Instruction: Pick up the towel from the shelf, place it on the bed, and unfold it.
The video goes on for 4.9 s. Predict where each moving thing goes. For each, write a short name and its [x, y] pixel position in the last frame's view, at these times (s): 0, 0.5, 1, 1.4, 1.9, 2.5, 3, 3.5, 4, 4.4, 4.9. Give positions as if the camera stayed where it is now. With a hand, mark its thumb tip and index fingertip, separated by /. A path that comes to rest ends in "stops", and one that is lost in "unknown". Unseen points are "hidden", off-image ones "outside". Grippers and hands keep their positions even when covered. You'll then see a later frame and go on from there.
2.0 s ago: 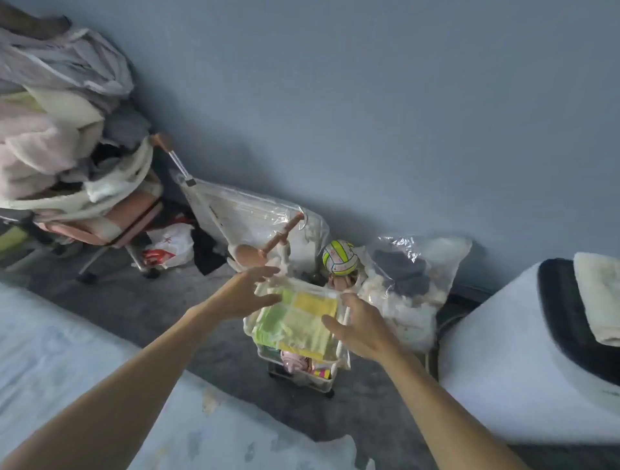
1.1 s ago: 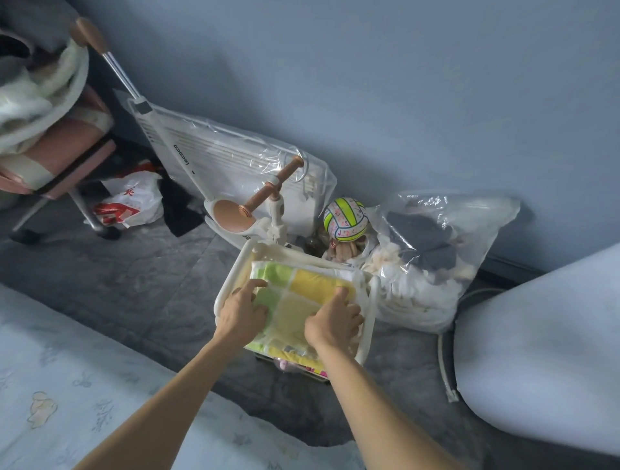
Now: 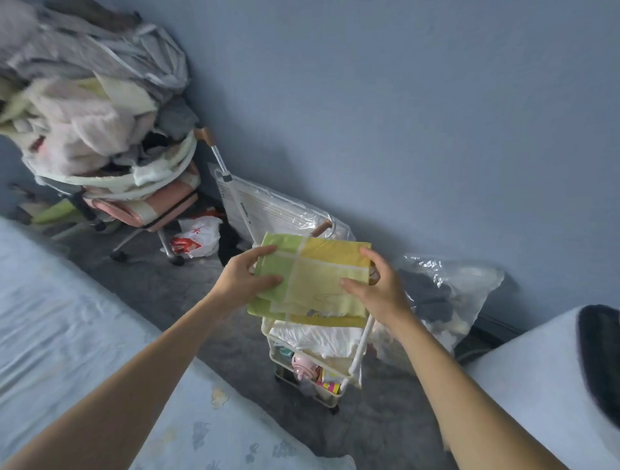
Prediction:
left hand: [282, 279]/[276, 247] [134, 377]/[109, 268] unknown
right hand: [338, 280]/[355, 248] [349, 358]/[360, 226] unknown

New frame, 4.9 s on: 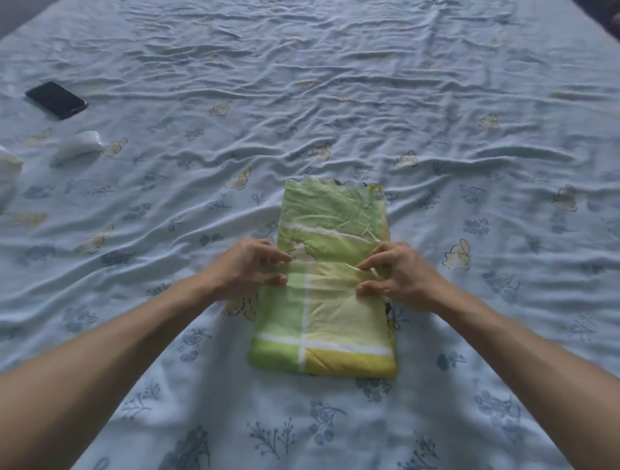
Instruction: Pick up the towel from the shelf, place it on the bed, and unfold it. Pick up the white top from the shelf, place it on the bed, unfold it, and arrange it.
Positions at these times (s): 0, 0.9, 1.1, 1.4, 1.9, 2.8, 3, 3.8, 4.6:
green and yellow towel: [327, 276] [329, 291] [326, 320] [320, 325] [339, 215] stops
left hand: [287, 282]/[291, 259] [234, 410]/[242, 396] outside outside outside/[199, 344] unknown
right hand: [354, 291]/[357, 268] [408, 426]/[409, 418] outside outside outside/[546, 367] unknown

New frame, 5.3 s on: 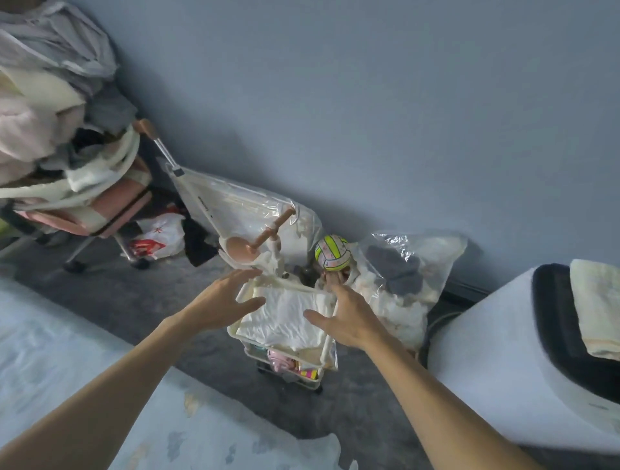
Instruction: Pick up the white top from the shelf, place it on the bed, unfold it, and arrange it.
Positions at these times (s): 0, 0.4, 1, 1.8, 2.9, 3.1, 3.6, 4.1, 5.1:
white baby top: [284, 317] [284, 317] [287, 321] [280, 293] hidden hidden hidden hidden outside
left hand: [265, 299]/[262, 271] [267, 319]/[262, 297] [272, 323]/[264, 301] [252, 291]/[253, 268] unknown
right hand: [303, 311]/[327, 283] [286, 317]/[312, 300] [300, 324]/[322, 300] [311, 307]/[322, 270] unknown

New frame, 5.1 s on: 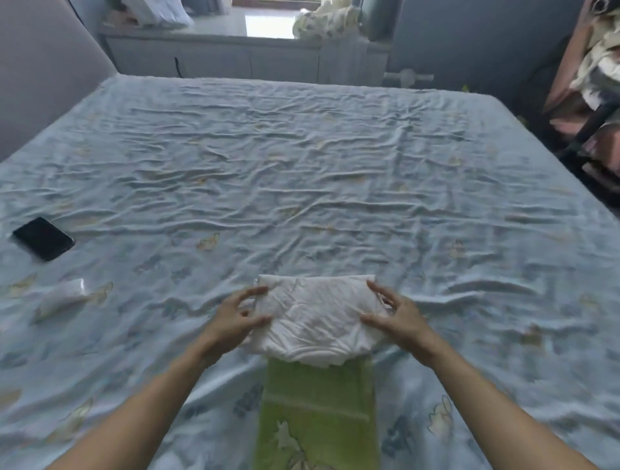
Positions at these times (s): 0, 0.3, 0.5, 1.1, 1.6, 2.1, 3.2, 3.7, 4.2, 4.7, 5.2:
white baby top: [316, 318] [316, 326] [315, 327] [319, 297] [316, 292] [317, 299] [326, 306] [319, 302] [320, 292] [317, 297] [318, 300]
left hand: [275, 317]/[272, 288] [270, 355]/[271, 318] [270, 372]/[282, 341] [279, 230]/[270, 244] [288, 225]/[286, 224] [288, 226]/[285, 226] [347, 280]/[344, 259] [333, 245]/[329, 255] [191, 233]/[188, 229] [197, 237]/[195, 219] [310, 258]/[311, 238]
right hand: [358, 318]/[365, 283] [362, 350]/[363, 305] [367, 373]/[353, 332] [366, 241]/[375, 255] [346, 229]/[352, 230] [344, 233]/[350, 236] [426, 240]/[433, 249] [412, 253]/[423, 239] [323, 273]/[331, 247] [318, 265]/[326, 250] [320, 241]/[319, 244]

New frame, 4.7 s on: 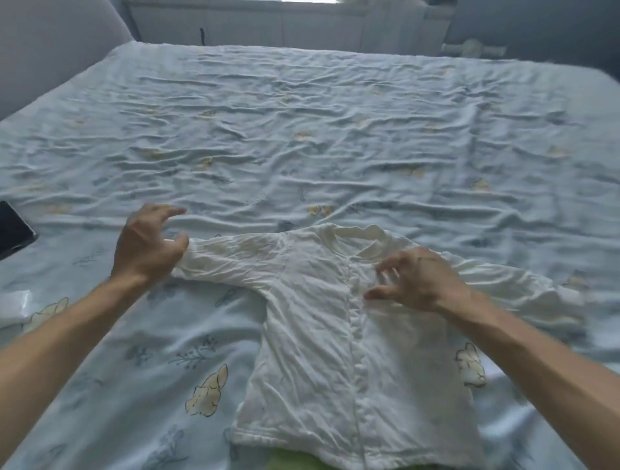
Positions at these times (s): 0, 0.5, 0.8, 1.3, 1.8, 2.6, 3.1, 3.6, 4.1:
white baby top: [355, 344] [354, 347] [354, 347] [353, 343] [355, 341] [361, 339] [364, 338] [376, 346] [372, 342]
left hand: [189, 239]/[188, 214] [345, 278]/[348, 249] [345, 278]/[347, 249] [342, 310]/[350, 270] [338, 314]/[346, 278] [340, 358]/[347, 315] [347, 401]/[352, 349] [341, 406]/[349, 350] [380, 326]/[352, 302]
right hand: [359, 296]/[371, 271] [361, 256]/[359, 259] [402, 273]/[400, 277] [350, 289]/[346, 280] [391, 315]/[386, 310] [402, 362]/[390, 354] [397, 393]/[402, 403] [531, 336]/[527, 334] [565, 345]/[529, 332]

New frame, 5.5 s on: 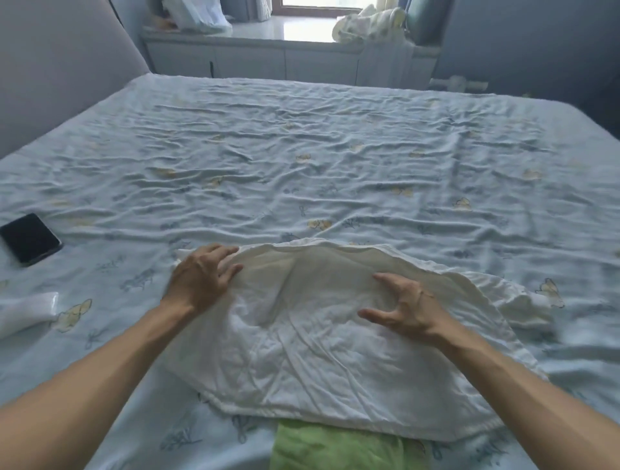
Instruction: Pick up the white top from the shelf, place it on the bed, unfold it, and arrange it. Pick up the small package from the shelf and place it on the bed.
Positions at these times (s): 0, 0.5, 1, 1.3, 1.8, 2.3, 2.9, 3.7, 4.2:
left hand: [241, 265]/[237, 251] outside unknown

